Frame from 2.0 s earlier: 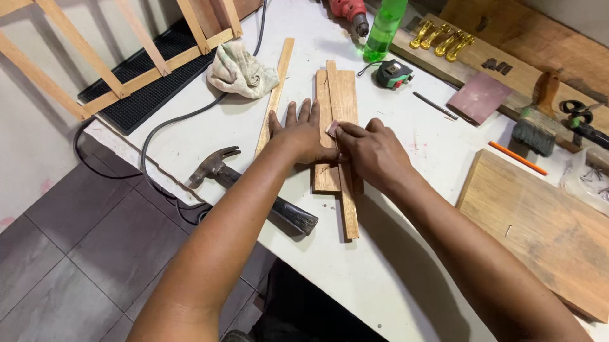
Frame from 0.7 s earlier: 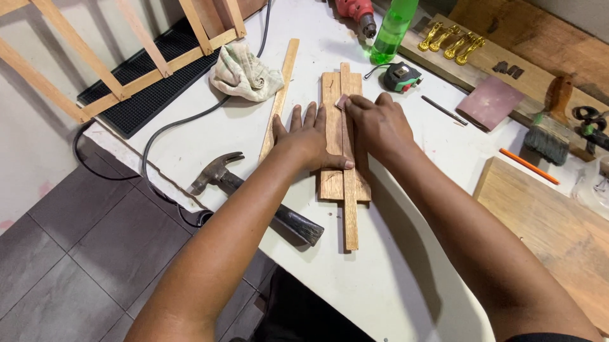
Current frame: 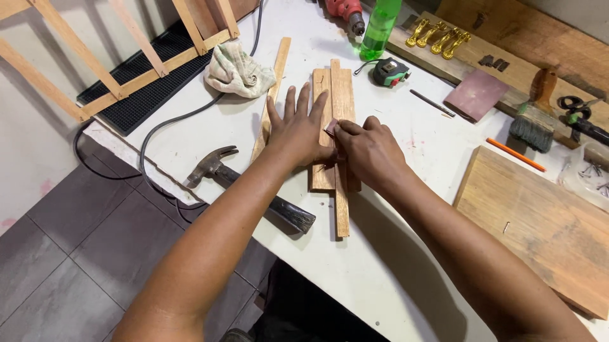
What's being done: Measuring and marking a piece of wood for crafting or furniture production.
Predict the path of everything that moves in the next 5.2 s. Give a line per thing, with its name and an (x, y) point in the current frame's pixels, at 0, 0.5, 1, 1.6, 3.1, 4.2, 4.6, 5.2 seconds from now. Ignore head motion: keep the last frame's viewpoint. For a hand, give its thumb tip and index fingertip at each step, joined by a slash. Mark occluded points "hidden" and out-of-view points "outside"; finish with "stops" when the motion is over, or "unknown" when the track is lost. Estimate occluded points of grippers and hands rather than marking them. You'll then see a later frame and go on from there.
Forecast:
thin wooden strip: (339, 148) (336, 134) (340, 144) (340, 139) (340, 136) (343, 136) (345, 140) (345, 132)
small folded sandpaper: (331, 127) (328, 59) (333, 109) (332, 71) (329, 57) (335, 85) (345, 119) (337, 74)
left hand: (334, 155)/(321, 90) (342, 149)/(329, 111) (339, 156)/(329, 100) (344, 154)/(323, 88) (346, 154)/(321, 91) (339, 137)/(335, 72) (344, 137)/(340, 78) (346, 146)/(331, 72)
right hand: (342, 146)/(335, 126) (344, 83)/(332, 59) (350, 130)/(338, 108) (347, 86)/(335, 71) (342, 74)/(332, 57) (347, 104)/(339, 86) (353, 137)/(351, 128) (352, 87)/(341, 76)

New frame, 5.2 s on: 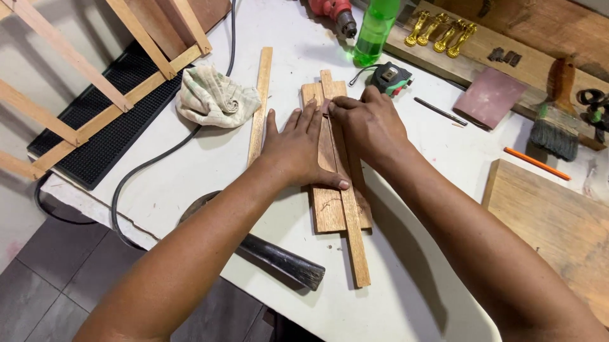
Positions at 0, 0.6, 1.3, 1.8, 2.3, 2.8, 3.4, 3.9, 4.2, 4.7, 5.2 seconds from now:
thin wooden strip: (343, 175) (339, 181) (338, 173) (340, 177) (352, 177) (352, 139) (326, 156) (338, 163) (339, 165) (341, 166) (342, 172)
small folded sandpaper: (326, 107) (337, 175) (317, 79) (379, 173) (401, 182) (401, 182) (393, 182) (387, 182) (384, 182) (372, 175) (360, 168)
left hand: (345, 193)/(319, 104) (339, 195)/(310, 113) (341, 193)/(310, 108) (344, 177)/(349, 135) (336, 146)/(345, 139) (337, 134)/(350, 119) (329, 162)/(322, 157) (340, 177)/(329, 151) (340, 182)/(326, 150) (335, 177)/(313, 153) (348, 196)/(333, 139)
right hand: (345, 121)/(332, 107) (349, 193)/(342, 180) (337, 93)/(322, 78) (396, 188)/(379, 169) (365, 212)/(368, 185) (409, 175)/(403, 155) (365, 183)/(370, 163) (354, 196)/(364, 168) (371, 200)/(384, 172) (371, 184)/(369, 175) (357, 177)/(361, 162)

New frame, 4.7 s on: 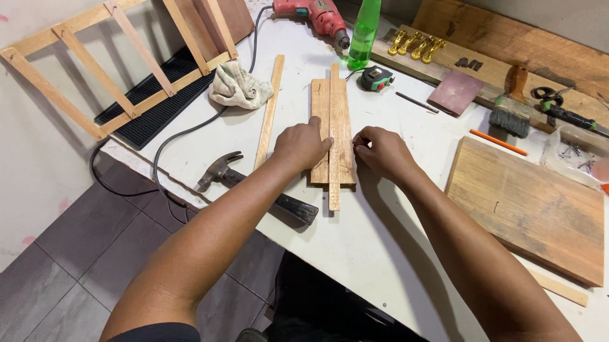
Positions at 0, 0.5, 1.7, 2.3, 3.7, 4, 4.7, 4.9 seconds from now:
thin wooden strip: (335, 135) (336, 138) (331, 142) (332, 142) (336, 150) (341, 178) (337, 167) (339, 174)
small folded sandpaper: (360, 143) (349, 135) (322, 104) (323, 117) (321, 97) (325, 119) (318, 92) (323, 114)
left hand: (330, 142)/(314, 126) (340, 154)/(329, 114) (339, 162)/(309, 109) (339, 162)/(309, 109) (339, 164)/(309, 108) (340, 161)/(311, 109) stops
right hand: (358, 148)/(357, 143) (347, 140)/(350, 131) (334, 119)/(320, 101) (340, 137)/(323, 114) (336, 112)/(320, 95) (341, 143)/(324, 116) (336, 110)/(317, 88) (339, 144)/(322, 111)

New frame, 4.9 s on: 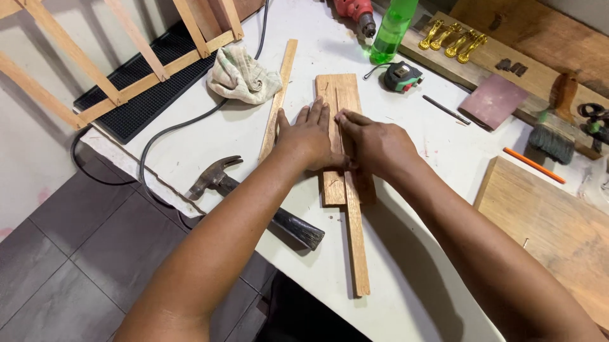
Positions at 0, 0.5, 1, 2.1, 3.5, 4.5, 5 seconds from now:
thin wooden strip: (350, 188) (348, 185) (348, 186) (349, 183) (344, 186) (342, 129) (326, 130)
small folded sandpaper: (338, 118) (334, 97) (338, 136) (342, 141) hidden hidden hidden
left hand: (352, 169)/(325, 104) (350, 168)/(322, 105) (342, 163)/(321, 103) (343, 161)/(321, 102) (362, 154)/(349, 144) (330, 129)/(325, 124) (318, 133)/(316, 117)
right hand: (354, 155)/(337, 114) (353, 114)/(334, 95) (355, 157)/(336, 133) (360, 161)/(342, 141) (368, 167)/(362, 132) (380, 135)/(373, 122) (349, 130)/(350, 117)

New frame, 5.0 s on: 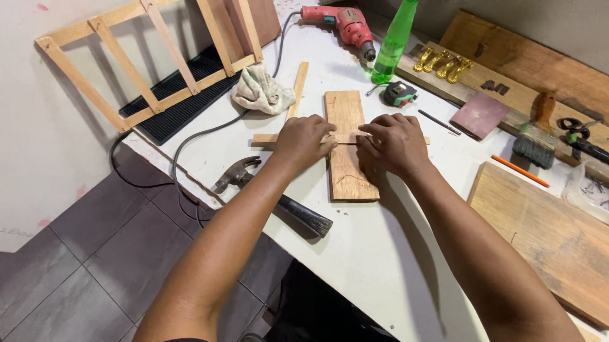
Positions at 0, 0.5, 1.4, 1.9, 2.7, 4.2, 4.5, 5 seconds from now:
thin wooden strip: (343, 139) (350, 137) (350, 137) (350, 137) (360, 114) (360, 105) (354, 116) (354, 116)
off-white rag: (261, 92) (261, 92) (345, 93) (394, 113) (367, 107) (348, 106) (427, 86) (379, 101)
left hand: (335, 143)/(333, 130) (255, 113)/(262, 87) (343, 80)/(328, 56) (382, 99)/(371, 97) (344, 128)/(338, 117) (330, 123)/(326, 139) (329, 124)/(328, 142) (331, 122)/(331, 139)
right hand: (361, 141)/(363, 130) (274, 123)/(271, 94) (371, 74)/(359, 75) (398, 104)/(392, 91) (361, 135)/(347, 108) (355, 129)/(335, 114) (430, 106)/(419, 83) (374, 131)/(368, 103)

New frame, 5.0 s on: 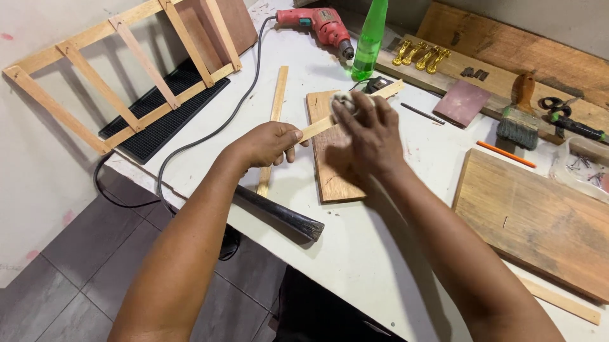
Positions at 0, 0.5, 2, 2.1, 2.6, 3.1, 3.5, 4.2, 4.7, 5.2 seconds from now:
thin wooden strip: (324, 124) (330, 125) (351, 104) (351, 105) (336, 115) (350, 116) (353, 116) (356, 118) (339, 130) (364, 127)
off-white rag: (346, 106) (325, 112) (277, 59) (261, 54) (333, 105) (279, 117) (246, 73) (233, 83) (292, 104) (299, 102)
left hand: (301, 133)/(305, 149) (327, 140)/(314, 78) (278, 75)/(280, 52) (267, 67)/(249, 42) (349, 132)/(348, 105) (286, 129)/(281, 104) (258, 82)/(241, 63) (231, 67)/(218, 66) (289, 71)/(280, 78) (289, 65)/(292, 72)
right hand: (347, 135)/(337, 109) (335, 127)/(337, 99) (376, 117)/(378, 108) (382, 115)/(382, 106) (353, 116)/(355, 112) (364, 117)/(365, 110) (365, 118)/(367, 115) (373, 121)/(370, 115) (351, 136)/(347, 125) (301, 106)/(301, 89)

